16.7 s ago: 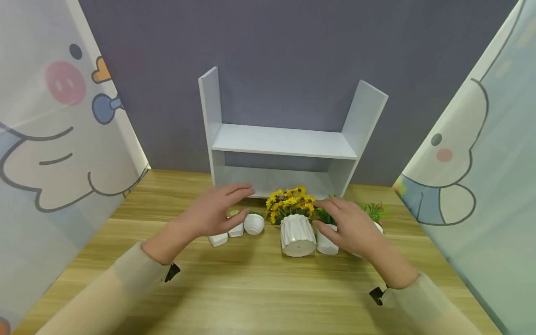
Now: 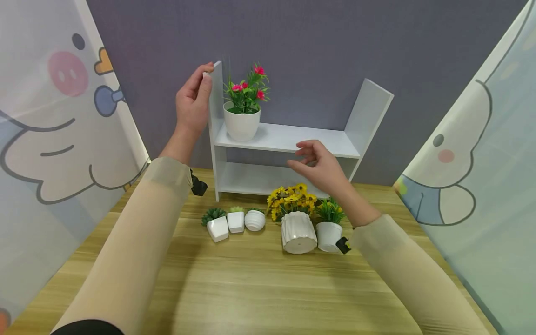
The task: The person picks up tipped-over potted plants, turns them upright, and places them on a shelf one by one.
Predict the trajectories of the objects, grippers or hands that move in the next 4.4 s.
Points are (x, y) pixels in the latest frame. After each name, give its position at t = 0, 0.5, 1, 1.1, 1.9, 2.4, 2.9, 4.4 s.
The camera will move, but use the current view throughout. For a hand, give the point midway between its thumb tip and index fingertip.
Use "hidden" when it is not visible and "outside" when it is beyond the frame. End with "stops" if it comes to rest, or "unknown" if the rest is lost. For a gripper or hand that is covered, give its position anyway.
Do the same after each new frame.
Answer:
yellow flowers with green leaves in small white pot: (329, 226) (329, 226) (329, 226) (329, 226) (336, 228) (338, 230) (336, 230) (341, 228)
right hand: (293, 154) (330, 205) (346, 238) (346, 241) (340, 242) (345, 239) (340, 243) (343, 237)

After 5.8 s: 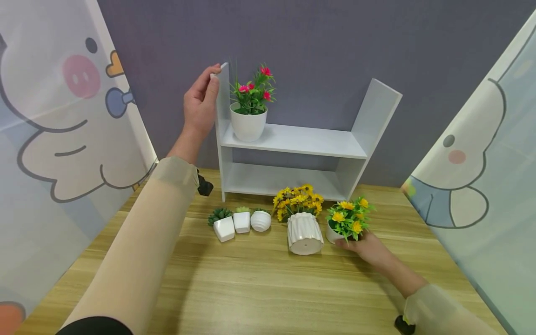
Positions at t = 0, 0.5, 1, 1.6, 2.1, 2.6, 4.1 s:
yellow flowers with green leaves in small white pot: (347, 223) (347, 223) (346, 219) (345, 202) (341, 182) (336, 167) (297, 119)
right hand: (342, 233) (346, 234) (346, 229) (341, 214) (337, 201) (333, 187) (301, 132)

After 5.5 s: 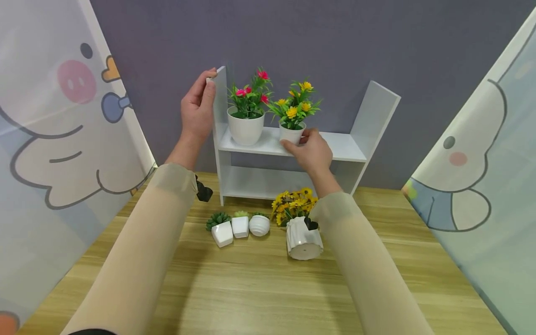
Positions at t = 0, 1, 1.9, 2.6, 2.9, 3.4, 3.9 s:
right hand: (294, 137) (300, 140) (333, 217) (330, 243) (320, 245) (313, 242) (314, 242)

